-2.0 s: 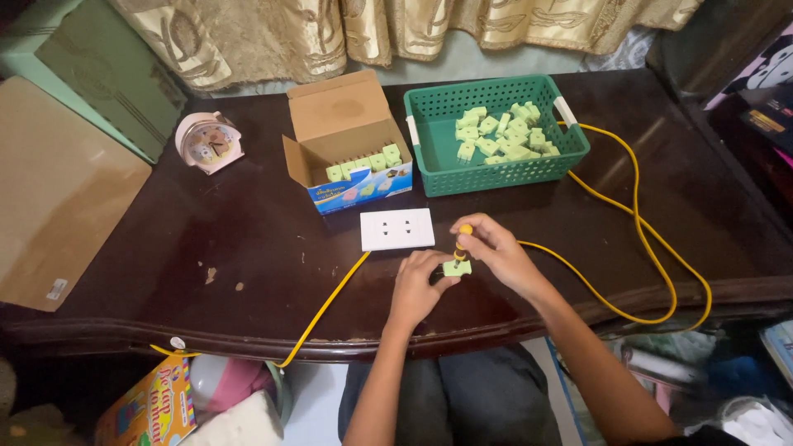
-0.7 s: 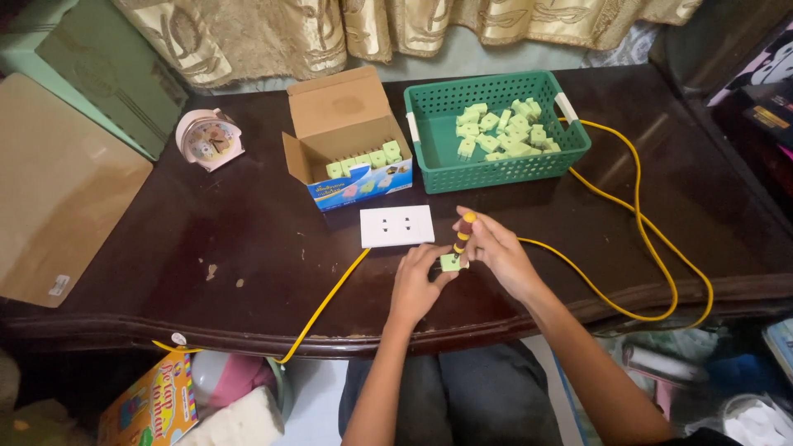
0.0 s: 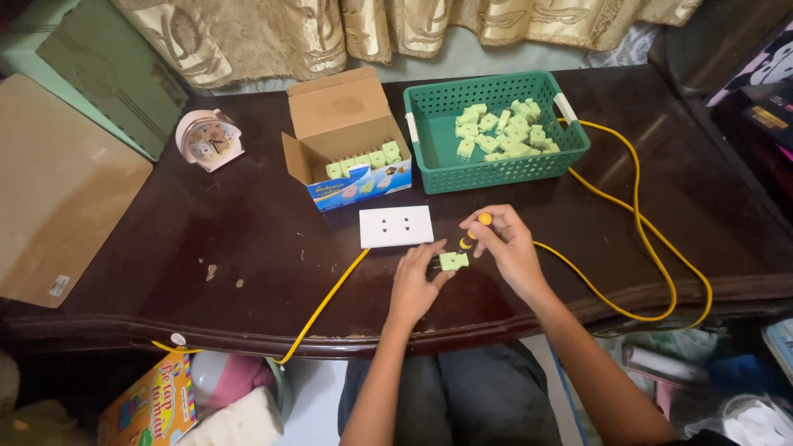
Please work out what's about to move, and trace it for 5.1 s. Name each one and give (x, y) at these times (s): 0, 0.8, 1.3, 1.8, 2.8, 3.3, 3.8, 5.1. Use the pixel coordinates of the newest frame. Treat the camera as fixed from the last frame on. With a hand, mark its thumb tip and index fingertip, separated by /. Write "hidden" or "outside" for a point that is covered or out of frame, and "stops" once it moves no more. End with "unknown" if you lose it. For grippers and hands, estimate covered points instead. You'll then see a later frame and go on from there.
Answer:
yellow and black screwdriver: (472, 234) (465, 239) (470, 238) (483, 233) (482, 229) (484, 232) (484, 233) (491, 234)
light green plug cover half: (454, 260) (455, 260) (454, 260) (455, 274) (456, 268) (459, 284) stops
left hand: (452, 275)/(445, 243) (454, 276)/(446, 244) (454, 275)/(446, 243) (453, 289)/(436, 246) (452, 272)/(449, 258) (456, 284)/(454, 276) (464, 266)/(458, 252) (434, 264)/(432, 265)
right hand: (474, 223)/(476, 214) (464, 234)/(468, 224) (468, 229)/(472, 220) (490, 219)/(493, 210) (498, 223)/(500, 217) (500, 227)/(502, 223) (500, 229)/(500, 224) (489, 245)/(492, 227)

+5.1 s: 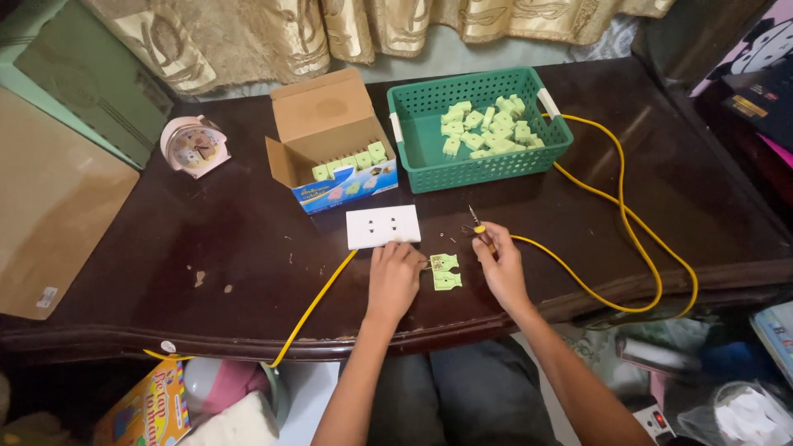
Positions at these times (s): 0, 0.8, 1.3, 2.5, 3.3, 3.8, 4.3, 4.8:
yellow and black screwdriver: (481, 230) (484, 231) (460, 249) stops
small brass plug prong: (429, 259) (431, 250) (428, 235) stops
left hand: (425, 263)/(422, 264) (423, 253)/(422, 255) (426, 242)/(422, 229) (432, 245)/(431, 234) stops
right hand: (478, 242)/(481, 224) (485, 235)/(478, 233) (455, 255)/(453, 243) (455, 253)/(455, 243) (454, 258)/(460, 245) (453, 258)/(458, 248) (449, 248)/(451, 239) (448, 255)/(455, 242)

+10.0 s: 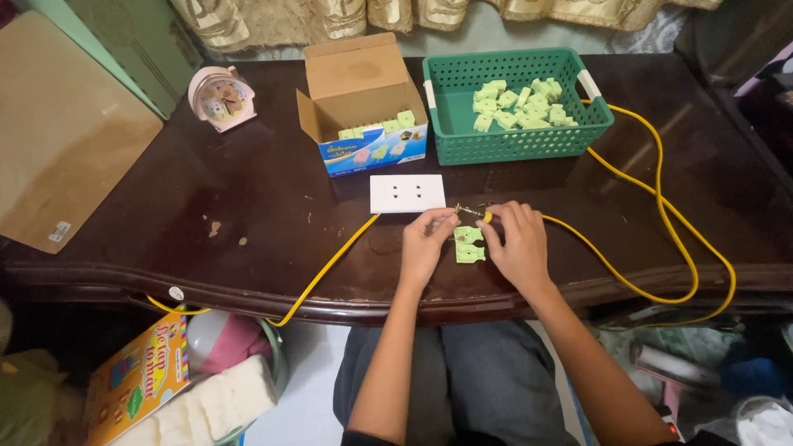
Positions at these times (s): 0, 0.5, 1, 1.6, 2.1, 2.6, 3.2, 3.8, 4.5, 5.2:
small brass plug prong: (457, 209) (456, 209) (456, 209) (456, 209) (457, 210) (445, 221) hidden hidden hidden hidden
small brass plug prong: (456, 239) (456, 239) (456, 239) (456, 239) (456, 239) (456, 239) (455, 238) (452, 206) (456, 209) (457, 211)
left hand: (455, 219)/(454, 210) (456, 220)/(455, 211) (455, 220)/(455, 212) (456, 220)/(455, 212) (455, 220)/(455, 212) (442, 224)/(441, 223) (453, 240)/(447, 241) (448, 215)/(450, 213) (456, 217)/(452, 206) (458, 220)/(455, 211)

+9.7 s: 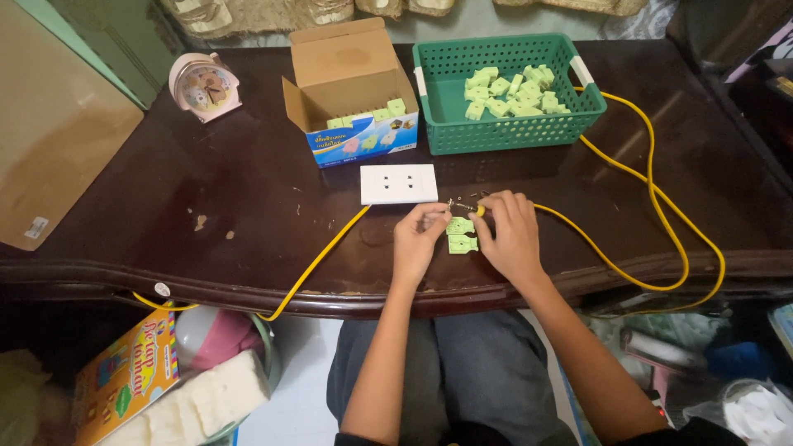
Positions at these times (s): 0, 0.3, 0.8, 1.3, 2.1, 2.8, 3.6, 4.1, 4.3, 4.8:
yellow and black screwdriver: (480, 211) (480, 212) (481, 210) (480, 209) (481, 210) (480, 212) (480, 208) (482, 212) (486, 212) (530, 193)
right hand: (472, 216)/(481, 206) (470, 217)/(482, 208) (476, 214)/(480, 207) (472, 215)/(482, 206) (477, 213)/(483, 199) (472, 219)/(481, 210) (473, 215)/(481, 205) (473, 217)/(486, 211) (476, 215)/(491, 210) (522, 193)/(539, 193)

